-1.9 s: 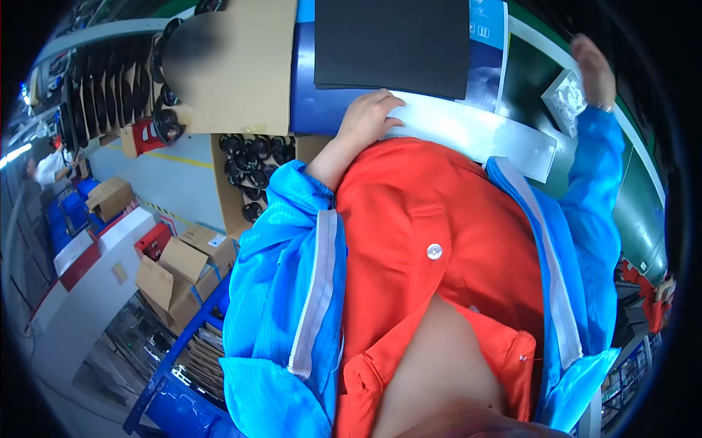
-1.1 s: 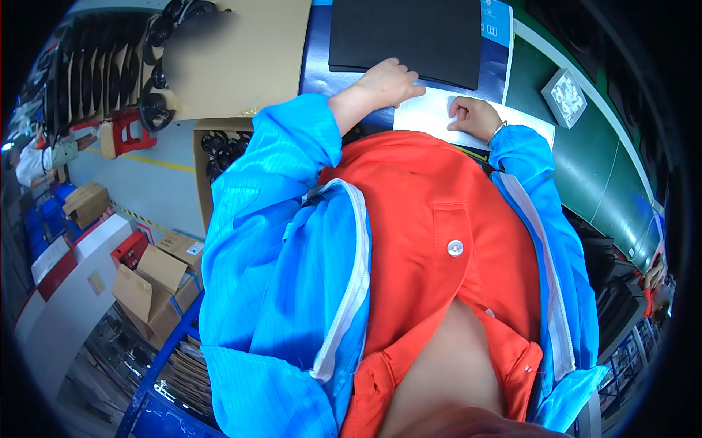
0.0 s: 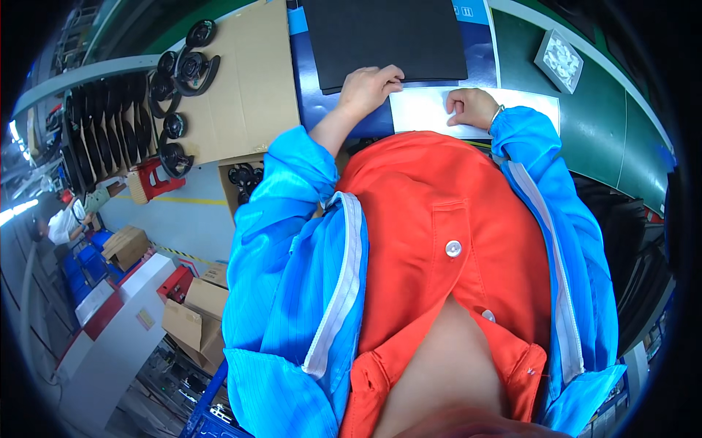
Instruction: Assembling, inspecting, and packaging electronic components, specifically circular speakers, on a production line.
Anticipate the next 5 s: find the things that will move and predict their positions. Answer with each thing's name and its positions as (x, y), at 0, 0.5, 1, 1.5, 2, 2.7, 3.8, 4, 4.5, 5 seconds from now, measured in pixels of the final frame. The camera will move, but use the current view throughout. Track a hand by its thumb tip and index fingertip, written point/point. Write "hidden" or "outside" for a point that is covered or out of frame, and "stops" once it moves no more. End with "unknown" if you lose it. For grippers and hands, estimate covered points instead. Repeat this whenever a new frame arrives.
black headphone assembly: (173, 151) (173, 151) (173, 151) (173, 151) (173, 151) (173, 151) (175, 159) (161, 155) (346, 38) (414, 34)
left hand: (401, 91)/(399, 84) (401, 89)/(420, 76) (405, 90)/(423, 77) (410, 91)/(426, 80) (418, 95)/(426, 74) (326, 67)/(305, 51) (192, 166)/(170, 154) (191, 164)/(167, 146) (422, 56)/(440, 8) (394, 24)/outside
right hand: (453, 124)/(456, 112) (424, 81)/(426, 79) (432, 80)/(429, 78) (433, 82)/(430, 81) (438, 78)/(431, 78) (542, 52)/(544, 49) (511, 56)/(508, 47) (490, 50)/(486, 42) (432, 28)/(417, 36) (439, 27)/(437, 7)

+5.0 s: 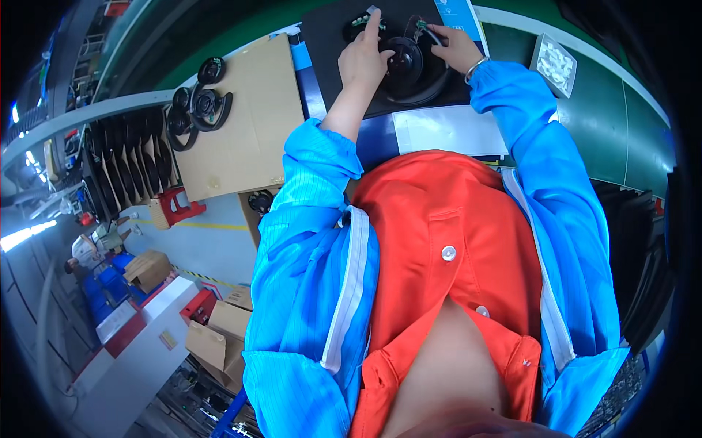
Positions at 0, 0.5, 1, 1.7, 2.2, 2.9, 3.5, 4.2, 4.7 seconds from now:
black headphone assembly: (406, 64) (403, 71) (375, 79) (389, 84) (385, 81) (388, 79) (391, 78) (392, 74) (387, 79)
left hand: (388, 53)/(375, 13) (387, 68)/(375, 23) (322, 46)/(310, 6) (408, 82)/(400, 52) (408, 73)/(393, 47) (411, 78)/(405, 56) (411, 78)/(409, 62) (411, 69)/(399, 44) (400, 72)/(398, 69)
right hand: (432, 49)/(428, 28) (427, 34)/(409, 18) (404, 57)/(404, 72) (423, 71)/(419, 57) (419, 61)/(418, 59) (417, 62)/(418, 59) (417, 64)/(418, 61) (422, 63)/(427, 56) (430, 71)/(428, 65)

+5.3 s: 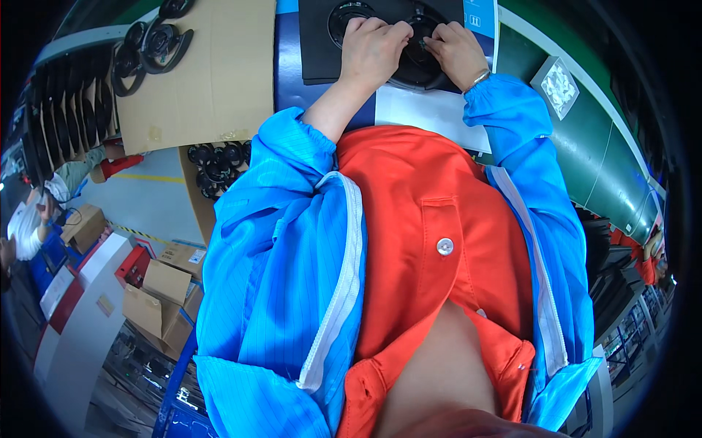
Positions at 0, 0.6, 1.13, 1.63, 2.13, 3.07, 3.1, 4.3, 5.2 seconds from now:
black foam mat: (381, 33) (381, 33) (403, 2) outside (539, 4) hidden hidden hidden hidden
black headphone assembly: (401, 46) (399, 40) (415, 18) (534, 2) hidden hidden hidden hidden hidden
left hand: (404, 40)/(406, 36) (322, 62)/(299, 50) (313, 43)/(310, 32) (412, 81)/(416, 71) (394, 112)/(402, 87) (384, 100)/(385, 84) (384, 100)/(385, 86) (385, 93)/(388, 89) (393, 102)/(391, 95)
right hand: (429, 47)/(427, 40) (458, 53)/(451, 39) (480, 57)/(476, 48) (561, 37)/(560, 35) (486, 57)/(480, 46) (434, 121)/(430, 100) (434, 121)/(431, 100) (427, 95)/(426, 92) (426, 98)/(426, 93)

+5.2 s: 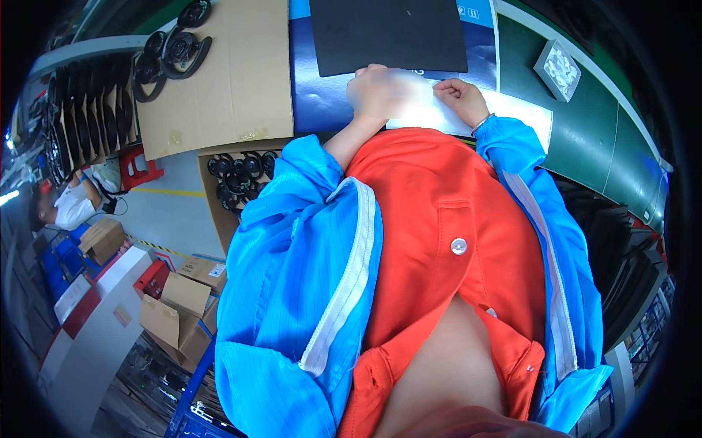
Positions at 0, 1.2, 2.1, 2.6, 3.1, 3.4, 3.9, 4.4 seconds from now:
black headphone assembly: (185, 47) (185, 47) (187, 43) (211, 25) (395, 27) (408, 30) (403, 34) (392, 31)
left hand: (406, 98)/(404, 91) (418, 91)/(428, 68) (194, 77)/(179, 52) (221, 55)/(208, 20) (461, 52)/(465, 6) (412, 21)/outside (392, 20)/outside outside
right hand: (437, 93)/(437, 89) (436, 72)/(436, 67) (564, 66)/(566, 66) (566, 72)/(567, 68) (563, 70)/(564, 69) (518, 47)/(519, 38) (441, 5)/outside (408, 18)/(405, 31)

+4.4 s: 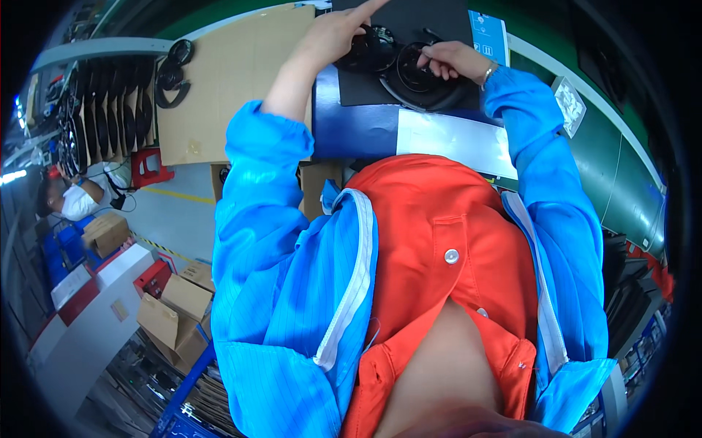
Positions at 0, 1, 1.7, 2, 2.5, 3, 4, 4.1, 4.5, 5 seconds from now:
black foam mat: (404, 49) (404, 49) (404, 49) (404, 49) (404, 49) (404, 49) outside outside outside outside
black headphone assembly: (410, 68) (414, 70) (413, 72) (415, 71) (412, 70) (415, 69) (498, 6) (506, 7) outside outside
left hand: (364, 31)/outside (421, 69)/(423, 50) (423, 66)/(423, 54) (419, 62)/(418, 41) (406, 64)/(411, 53) (384, 61)/(374, 47) (440, 89)/(428, 58) (442, 126)/(444, 81) (413, 129)/(428, 90) (463, 126)/(486, 93)
right hand: (426, 55)/(422, 67) (434, 60)/(434, 58) (432, 58)/(433, 58) (436, 62)/(437, 60) (424, 77)/(425, 75) (418, 84)/(426, 79) (540, 39)/(537, 35) (535, 31)/(536, 30) (570, 87)/(574, 80) (582, 384)/(578, 369)

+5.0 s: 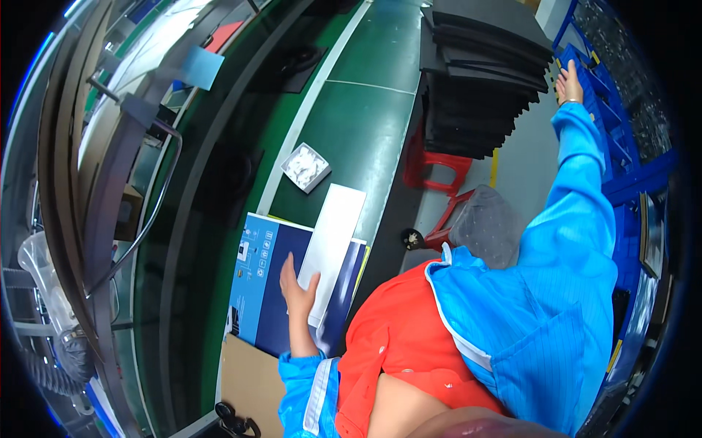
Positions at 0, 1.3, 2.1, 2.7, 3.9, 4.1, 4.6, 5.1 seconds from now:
long white backing sheet: (330, 247) (330, 247) (330, 247) (330, 247) (353, 227) (361, 198) (354, 209) (355, 207)
stack of black foam mats: (488, 24) outside (434, 28) (259, 305) (273, 318) stops
left hand: (318, 274)/(291, 254) outside/(419, 6) (370, 56)/(372, 52) (273, 357)/(271, 350) (302, 328)/(284, 326) (313, 314)/(297, 310) (348, 258)/(330, 258) (345, 267)/(334, 261)
right hand: (569, 58)/(561, 70) (542, 10)/(531, 9) (521, 29)/(507, 23) (279, 262)/(276, 253) (358, 197)/(345, 188) (369, 171)/(358, 163) (354, 220)/(338, 219) (354, 242)/(347, 238)

